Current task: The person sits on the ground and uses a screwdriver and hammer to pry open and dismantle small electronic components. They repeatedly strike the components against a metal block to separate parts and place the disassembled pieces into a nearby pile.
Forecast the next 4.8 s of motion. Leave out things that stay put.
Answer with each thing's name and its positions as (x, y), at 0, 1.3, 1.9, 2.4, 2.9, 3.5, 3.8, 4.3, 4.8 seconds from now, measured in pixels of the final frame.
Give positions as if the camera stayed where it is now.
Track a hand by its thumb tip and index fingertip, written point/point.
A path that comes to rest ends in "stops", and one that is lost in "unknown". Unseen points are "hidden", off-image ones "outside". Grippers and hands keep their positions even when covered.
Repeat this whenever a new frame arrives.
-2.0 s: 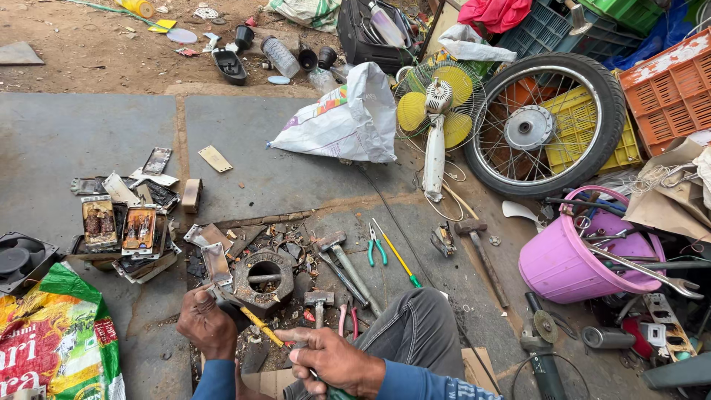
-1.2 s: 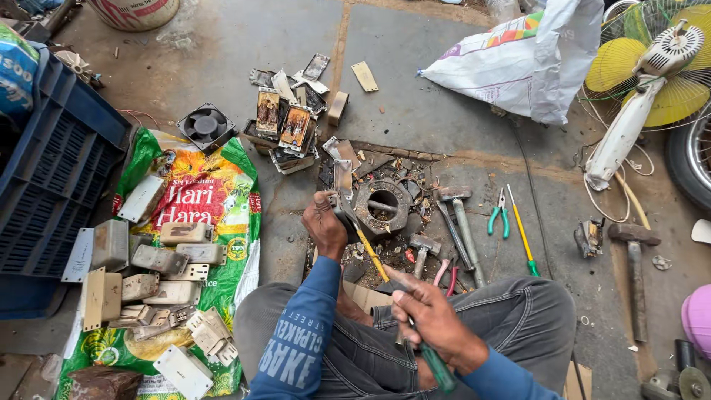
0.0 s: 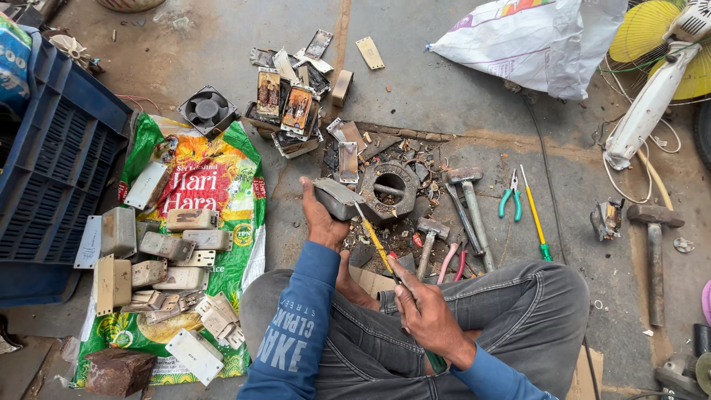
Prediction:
small grey metal component casing: (337, 199) (342, 193) (327, 191) (344, 187) (330, 188) (335, 188) (341, 186) (353, 193) (352, 198)
long screwdriver with worn yellow shaft and dark green handle: (398, 282) (385, 282) (378, 292) (388, 271) (364, 276) (358, 298) (383, 298) (364, 279) (385, 269)
left hand: (297, 178)/(330, 177) (311, 182)/(339, 175) (328, 197)/(326, 180) (343, 190)/(342, 177) (313, 188)/(329, 180) (308, 180)/(334, 175) (316, 175)/(339, 174) (319, 182)/(347, 187) (326, 175)/(343, 195)
right hand: (395, 290)/(389, 258) (401, 295)/(393, 263) (391, 292)/(385, 263) (401, 251)/(396, 231) (375, 270)/(373, 242) (396, 290)/(385, 260) (408, 282)/(394, 255) (376, 275)/(374, 246) (400, 265)/(390, 236)

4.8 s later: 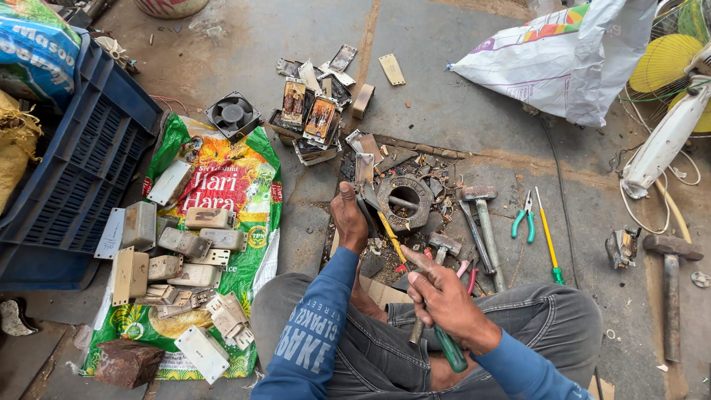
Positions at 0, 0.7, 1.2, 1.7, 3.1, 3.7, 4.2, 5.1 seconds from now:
small grey metal component casing: (366, 209) (366, 218) (386, 221) (381, 221) (395, 219) (397, 217) (400, 217) (376, 228)
long screwdriver with worn yellow shaft and dark green handle: (411, 276) (447, 262) (503, 200) (448, 209) stops
dark steel chisel: (475, 236) (475, 236) (475, 236) (475, 236) (430, 215) (430, 216) (430, 208) (398, 246)
left hand: (343, 184)/(357, 205) (348, 183)/(362, 205) (391, 206)/(377, 204) (385, 210)/(359, 204) (398, 215)/(376, 204) (397, 214)/(377, 202) (399, 215)/(380, 206) (359, 204)/(361, 216)
right hand: (411, 278)/(401, 249) (427, 284)/(425, 254) (475, 243)/(476, 220) (470, 261)/(484, 256) (446, 226)/(456, 221) (445, 230)/(447, 216) (438, 217)/(436, 204) (405, 272)/(410, 250)

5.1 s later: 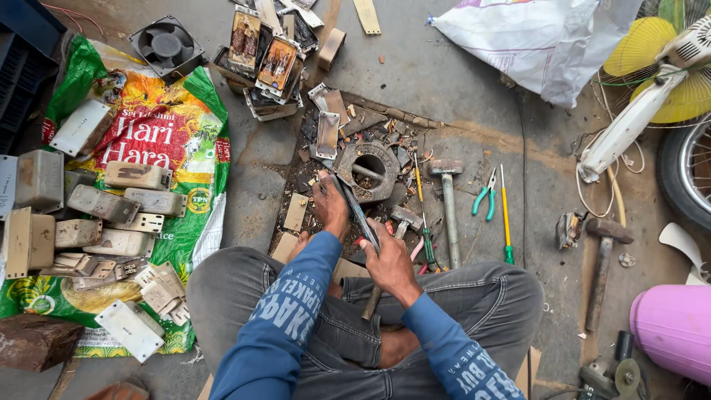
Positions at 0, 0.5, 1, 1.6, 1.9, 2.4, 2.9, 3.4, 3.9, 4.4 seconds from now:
small grey metal component casing: (337, 194) (340, 190) (338, 188) (350, 196) (358, 195) (362, 186) (360, 180) (350, 165) (349, 177) (329, 183)
dark steel chisel: (359, 216) (366, 207) (371, 207) (381, 216) (386, 200) (382, 163) (375, 152) (372, 151) (400, 181) (470, 197)
left hand: (320, 168)/(321, 180) (331, 162)/(336, 176) (332, 159)/(331, 177) (345, 173)/(332, 186) (344, 174)/(349, 185) (352, 162)/(334, 177) (373, 193)/(348, 164) (356, 177)/(344, 149) (346, 185)/(348, 155) (333, 186)/(336, 173)
right hand: (363, 243)/(370, 220) (375, 236)/(377, 208) (380, 236)/(380, 209) (391, 242)/(397, 220) (398, 220)/(405, 204) (383, 155)/(390, 139) (380, 135)/(393, 118) (369, 140)/(387, 116) (422, 177)/(429, 174) (486, 199)/(498, 198)

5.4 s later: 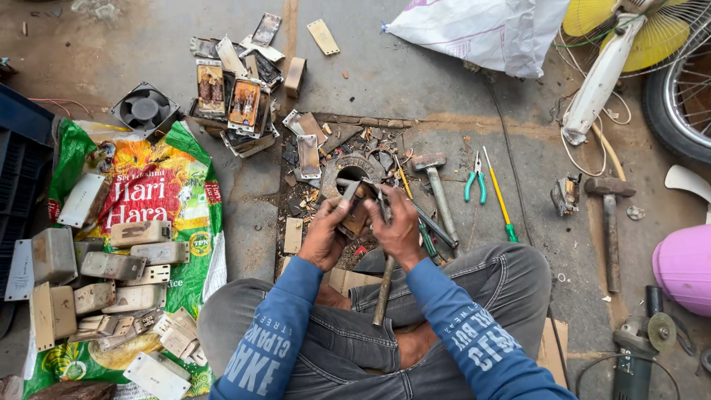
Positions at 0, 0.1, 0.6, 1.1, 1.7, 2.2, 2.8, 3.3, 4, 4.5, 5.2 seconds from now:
small grey metal component casing: (351, 213) (357, 215) (369, 222) (372, 220) (342, 204) (334, 207) (336, 206) (342, 202) (341, 191) (351, 205) (366, 214)
dark metal cover plate: (370, 198) (373, 199) (402, 168) (394, 168) (347, 144) (339, 151) (341, 152) (349, 153) (345, 148) (369, 150) (394, 160)
dark steel chisel: (427, 219) (431, 229) hidden hidden (434, 201) stops
pliers with red and pink handles: (423, 239) (423, 239) (423, 239) (423, 239) (423, 239) (423, 239) (423, 239) (423, 239) (442, 235) (421, 235) (420, 212)
hammer with grey metal handle: (440, 197) (440, 197) (440, 197) (440, 197) (440, 197) (441, 187) (443, 186) (455, 191) stops
left hand: (343, 202)/(349, 199) (346, 199)/(360, 202) (363, 192)/(384, 201) (361, 195)/(382, 202) (326, 187)/(345, 189) (320, 188)/(336, 190) (322, 186)/(337, 189) (332, 179)/(346, 186) (333, 161)/(348, 164) (340, 184)/(361, 188) (354, 193)/(374, 196)
right hand: (368, 201)/(377, 185) (377, 194)/(381, 187) (395, 166)/(393, 166) (389, 159)/(391, 154) (445, 197)/(453, 192) (432, 226)/(451, 212) (437, 224)/(456, 207) (416, 248)/(432, 241) (436, 214)/(432, 216) (423, 251)/(418, 222) (438, 226)/(433, 205)

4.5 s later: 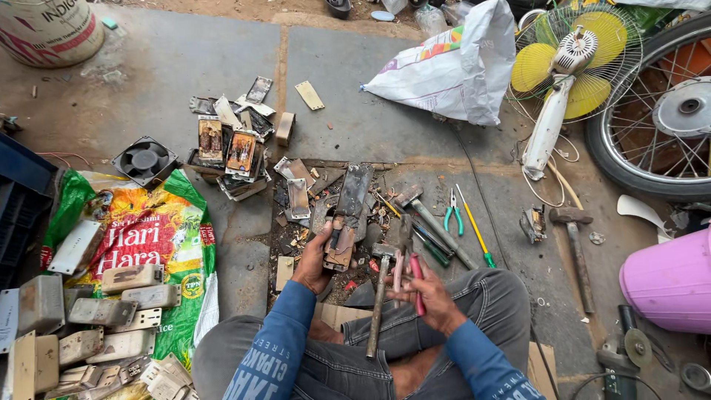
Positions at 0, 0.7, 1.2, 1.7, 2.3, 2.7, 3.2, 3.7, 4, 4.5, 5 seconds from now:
small grey metal component casing: (339, 243) (354, 250) (352, 261) (359, 271) (335, 233) (292, 229) (300, 222) (314, 217) (302, 212) (314, 230) (311, 237)
dark metal cover plate: (354, 190) (378, 198) (380, 214) (379, 240) (403, 193) (305, 136) (273, 146) stops
pliers with red and pink handles: (407, 264) (404, 241) (399, 260) (403, 293) (411, 261) (325, 183) (325, 175) (390, 259) (395, 249) (427, 241) (413, 261)
left hand: (328, 223)/(348, 227) (342, 231)/(360, 234) (345, 233)/(352, 244) (356, 243)/(373, 251) (317, 212)/(325, 213) (265, 211)/(274, 215) (272, 206)/(291, 204) (287, 204)/(313, 199) (308, 207)/(302, 211) (289, 214)/(308, 211) (289, 217)/(306, 216)
right hand: (410, 284)/(403, 257) (422, 258)/(416, 239) (402, 283)/(409, 276) (413, 310)/(401, 319) (407, 272)/(403, 270) (343, 198)/(349, 196) (337, 189)/(338, 180) (399, 267)/(396, 265) (404, 266)/(410, 258) (431, 259)/(442, 245) (427, 248)/(434, 248)

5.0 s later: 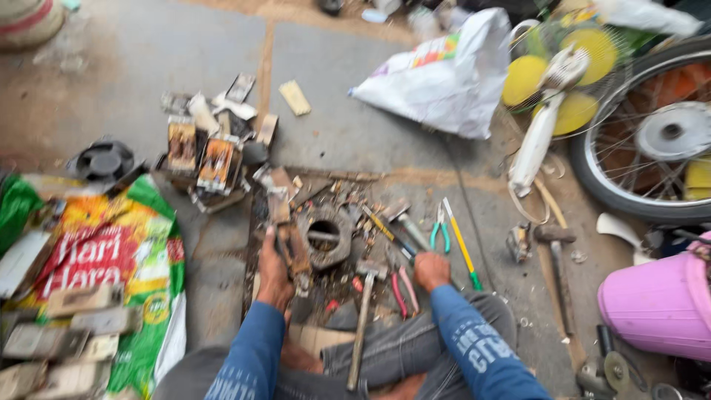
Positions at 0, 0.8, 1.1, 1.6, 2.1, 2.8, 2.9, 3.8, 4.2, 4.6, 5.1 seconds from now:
small grey metal component casing: (292, 249) (290, 238) (286, 236) (289, 237) (298, 241) (279, 235) (278, 237) (275, 240) (276, 239) (266, 240) (274, 240)
long screwdriver with worn yellow shaft and dark green handle: (391, 237) (404, 252) (360, 326) (360, 336) (370, 331) (353, 332) (346, 334) (352, 339) (351, 337) (343, 333) (359, 333)
left hand: (269, 227)/(287, 226) (263, 218)/(285, 212) (259, 223)/(281, 213) (258, 223)/(281, 213) (273, 222)/(294, 220) (248, 227)/(274, 217) (248, 231)/(274, 220) (242, 237)/(268, 219) (244, 235)/(268, 220) (233, 240)/(260, 225) (242, 233)/(266, 224)
right hand: (412, 261)/(418, 261) (432, 295)/(431, 276) (393, 360)/(383, 325) (411, 367)/(393, 327) (420, 361)/(402, 326) (391, 370)/(380, 335) (381, 369)/(373, 332) (401, 377)/(388, 338) (395, 377)/(384, 341) (381, 377)/(373, 342) (403, 370)/(386, 337)

